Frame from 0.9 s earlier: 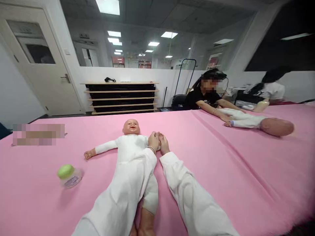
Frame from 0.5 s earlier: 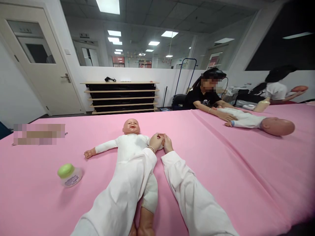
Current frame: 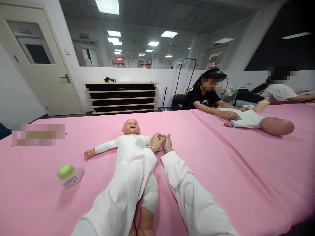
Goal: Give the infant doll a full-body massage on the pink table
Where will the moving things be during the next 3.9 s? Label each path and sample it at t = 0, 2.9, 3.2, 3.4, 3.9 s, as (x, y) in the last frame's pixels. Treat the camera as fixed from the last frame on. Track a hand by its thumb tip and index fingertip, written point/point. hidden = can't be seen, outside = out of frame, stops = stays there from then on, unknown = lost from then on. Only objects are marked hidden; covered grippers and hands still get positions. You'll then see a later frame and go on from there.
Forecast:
infant doll in white bodysuit: (131, 153) (135, 148) stops
left hand: (165, 138)/(163, 136) (93, 146)/(92, 143) (95, 145)/(94, 143) (93, 146)/(94, 145) (89, 146)/(95, 144)
right hand: (169, 132)/(160, 136) (91, 143)/(86, 142) (91, 142)/(88, 142) (90, 145)/(87, 144) (90, 142)/(90, 143)

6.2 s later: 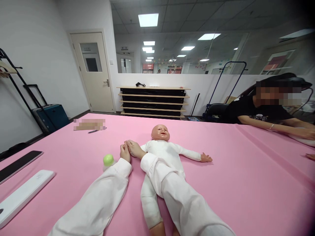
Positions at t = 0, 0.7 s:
infant doll in white bodysuit: (165, 157) (164, 165)
right hand: (125, 142)/(125, 140) outside

